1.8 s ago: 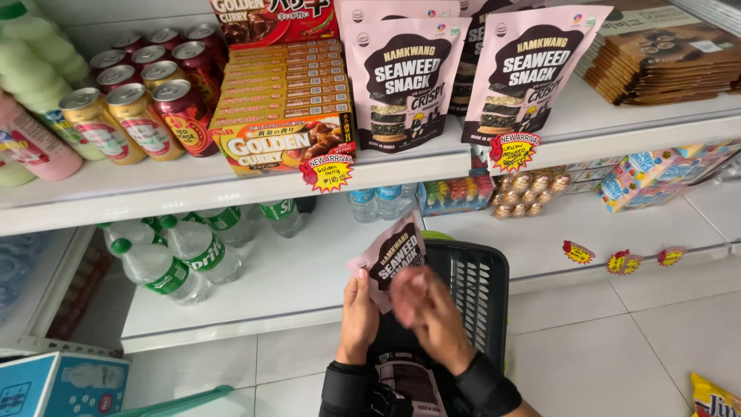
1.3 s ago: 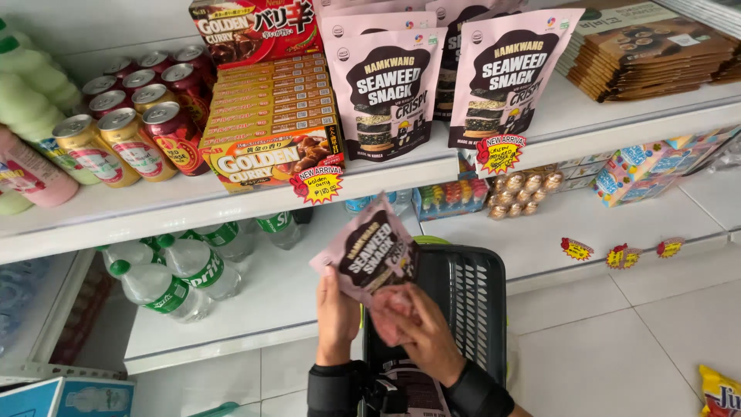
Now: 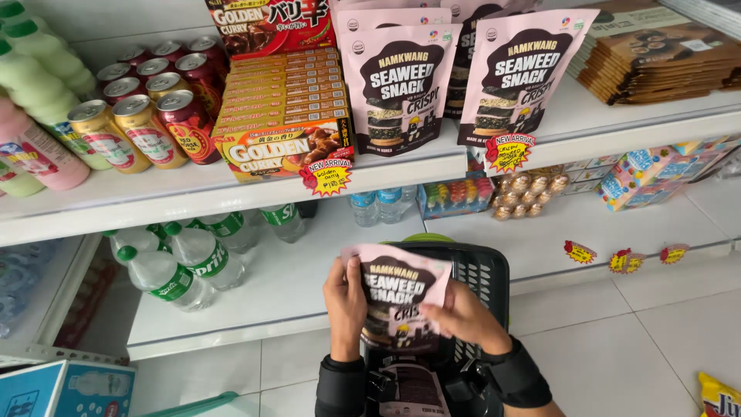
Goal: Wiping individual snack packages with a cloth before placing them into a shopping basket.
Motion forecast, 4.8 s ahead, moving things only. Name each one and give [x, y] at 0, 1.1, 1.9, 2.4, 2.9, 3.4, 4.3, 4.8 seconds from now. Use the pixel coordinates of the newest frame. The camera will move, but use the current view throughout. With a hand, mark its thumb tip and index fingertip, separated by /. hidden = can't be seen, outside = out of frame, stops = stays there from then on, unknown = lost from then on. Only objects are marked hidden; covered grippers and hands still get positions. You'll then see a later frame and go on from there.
pink seaweed snack pouch: [396, 297] [382, 233] [451, 179] [507, 75] [527, 70] [513, 71] [516, 76] [521, 94]
pink striped cloth: [446, 308] [406, 263] [522, 187] [571, 107] [571, 102] [553, 101] [560, 100] [596, 101]
left hand: [354, 259]/[357, 253] [378, 268]/[387, 241] [412, 196]/[412, 175] [464, 108]/[464, 99] [508, 117]/[468, 89] [494, 120]/[461, 93] [497, 130]/[463, 95] [455, 144]/[433, 117]
right hand: [426, 310]/[421, 292] [392, 293]/[403, 236] [480, 196]/[496, 176] [580, 124]/[580, 96] [571, 105]/[565, 83] [555, 103]/[551, 89] [564, 105]/[564, 87] [597, 111]/[611, 83]

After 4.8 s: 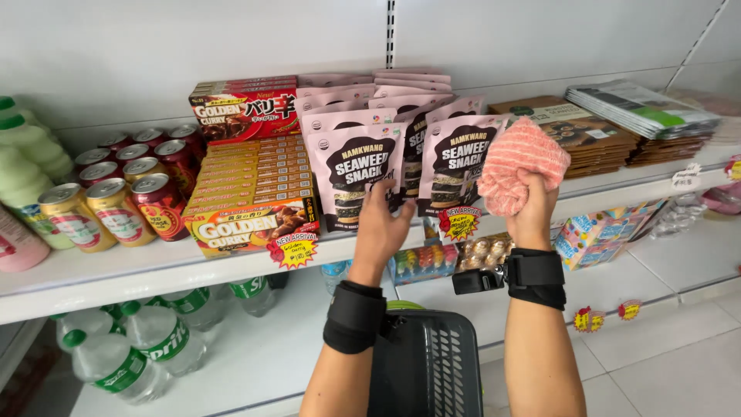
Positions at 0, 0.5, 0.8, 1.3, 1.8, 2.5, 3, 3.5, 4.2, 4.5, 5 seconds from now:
pink seaweed snack pouch: outside outside outside outside outside [412, 406] [404, 339] [401, 310] [392, 296] [372, 245] [385, 232]
pink striped cloth: [521, 164] [447, 215] [411, 279] [425, 359] outside [451, 407] [454, 347] [488, 309] [443, 286] [378, 288] [363, 266]
left hand: [411, 203]/[391, 181] [382, 225]/[376, 215] [398, 283]/[397, 272] [410, 356]/[415, 367] outside [397, 405]/[402, 403] [397, 360]/[399, 351] [373, 302]/[375, 309] [362, 288]/[382, 294] [358, 282]/[375, 282] [355, 290]/[368, 290]
right hand: [522, 172]/[529, 151] [456, 224]/[453, 198] [414, 293]/[409, 280] [425, 356]/[419, 353] outside [455, 388]/[448, 395] [462, 333]/[451, 353] [503, 314]/[483, 297] [440, 293]/[443, 278] [381, 312]/[380, 273] [370, 286]/[369, 253]

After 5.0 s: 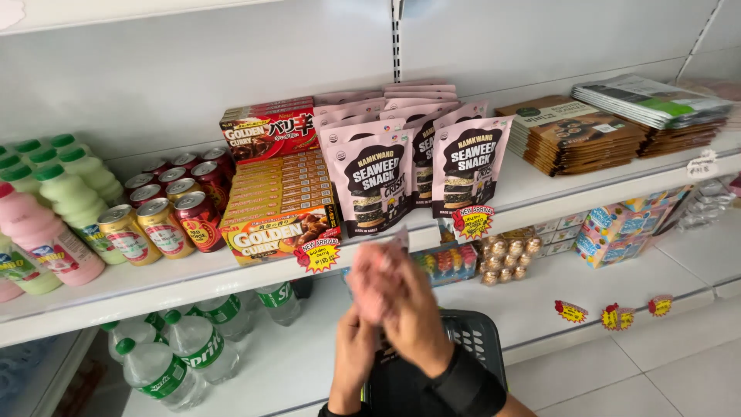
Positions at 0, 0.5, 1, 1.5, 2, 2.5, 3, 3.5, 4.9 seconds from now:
pink seaweed snack pouch: [391, 249] [377, 309] [378, 300] [351, 280] [364, 261] [333, 282] [323, 274] [365, 252] [384, 172]
pink striped cloth: [373, 281] [403, 252] [418, 259] [427, 273] [422, 295] [375, 273] [351, 305] [435, 283] [419, 191]
left hand: [368, 305]/[381, 306] [358, 310]/[369, 310] [351, 296]/[370, 295] [302, 292]/[325, 282] [365, 294]/[314, 262] [329, 306]/[341, 290] [315, 327]/[335, 283] [335, 284]/[333, 266] [387, 224]/[343, 204]
right hand: [380, 300]/[377, 269] [396, 282]/[395, 250] [405, 280]/[410, 254] [415, 297]/[419, 271] [392, 312]/[394, 286] [376, 300]/[373, 259] [346, 342]/[344, 288] [402, 294]/[397, 277] [417, 200]/[417, 186]

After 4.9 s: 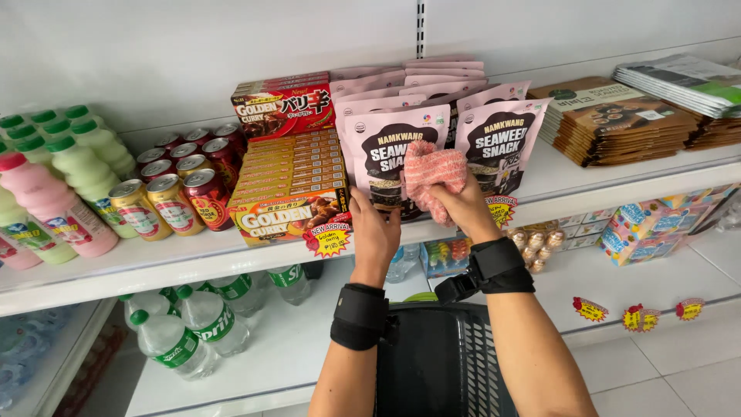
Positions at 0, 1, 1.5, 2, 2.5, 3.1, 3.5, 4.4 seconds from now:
pink striped cloth: [433, 176] [429, 186] [445, 201] [437, 197] [437, 199] [375, 203] [268, 170] [268, 162]
left hand: [397, 209]/[351, 186] [399, 217]/[391, 207] [394, 222]/[394, 209] [392, 218]/[393, 204] [386, 216]/[386, 212] [376, 216]/[362, 201] [299, 191]/[247, 168] [563, 126]/[563, 118]
right hand: [430, 186]/[431, 170] [427, 199]/[428, 190] [441, 204]/[441, 190] [432, 202]/[431, 194] [433, 204]/[430, 196] [382, 210]/[379, 197] [319, 200]/[317, 185] [569, 115]/[561, 129]

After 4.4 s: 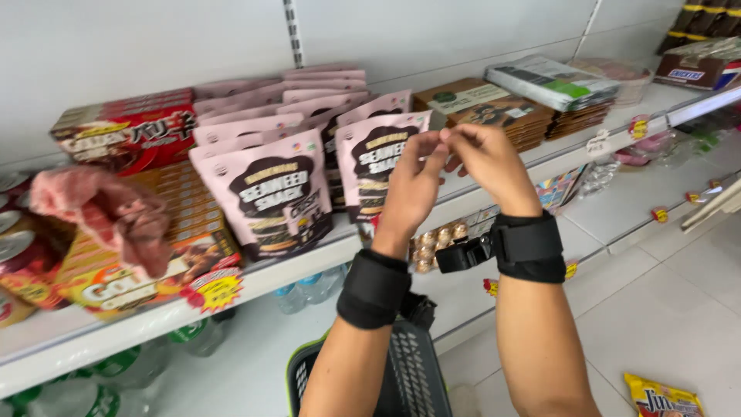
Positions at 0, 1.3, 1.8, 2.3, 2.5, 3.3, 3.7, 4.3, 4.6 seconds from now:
stack of brown roasted seaweed packs: [486, 109] [459, 121] [473, 118] [479, 108] [492, 115] [381, 339] [393, 394] outside [403, 396]
left hand: [443, 145]/[441, 135] [463, 126]/[449, 119] [475, 109]/[433, 95] [499, 112]/[465, 74] [511, 130]/[484, 80] [357, 389]/[315, 337] outside/[338, 393] outside/[325, 392] [317, 383]/[313, 375]
right hand: [446, 133]/[441, 146] [494, 110]/[515, 104] [505, 106]/[512, 104] [522, 116]/[521, 135] [534, 136]/[522, 149] [417, 344]/[419, 320] [405, 386]/[407, 368] [397, 399]/[400, 380] [447, 342]/[452, 341]

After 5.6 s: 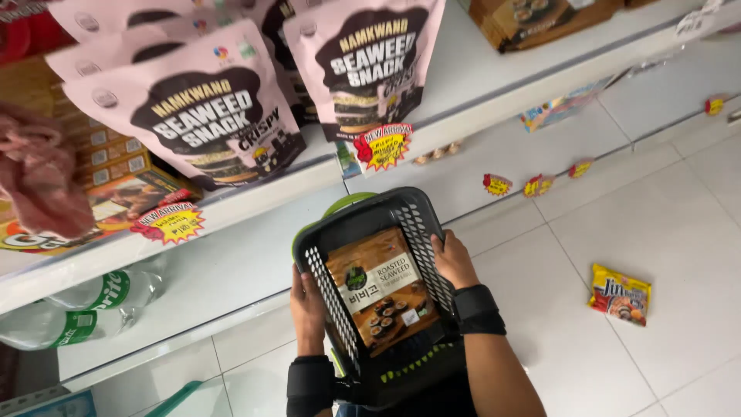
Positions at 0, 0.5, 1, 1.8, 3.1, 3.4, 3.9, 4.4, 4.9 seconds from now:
dark shopping basket with green trim: [380, 295] [384, 286] [372, 280] [392, 270] [463, 265] [471, 268] [507, 279] [507, 279] hidden
left hand: [306, 274]/[299, 262] [318, 246]/[312, 238] [305, 233]/[304, 225] [314, 243]/[310, 232] [381, 242]/[367, 238] [388, 243]/[368, 238] [464, 221]/[437, 212] outside outside
right hand: [435, 237]/[443, 240] [451, 224]/[453, 228] [438, 216]/[443, 220] [437, 197]/[438, 198] [505, 194]/[501, 203] [518, 198]/[513, 197] [538, 183]/[535, 182] outside outside

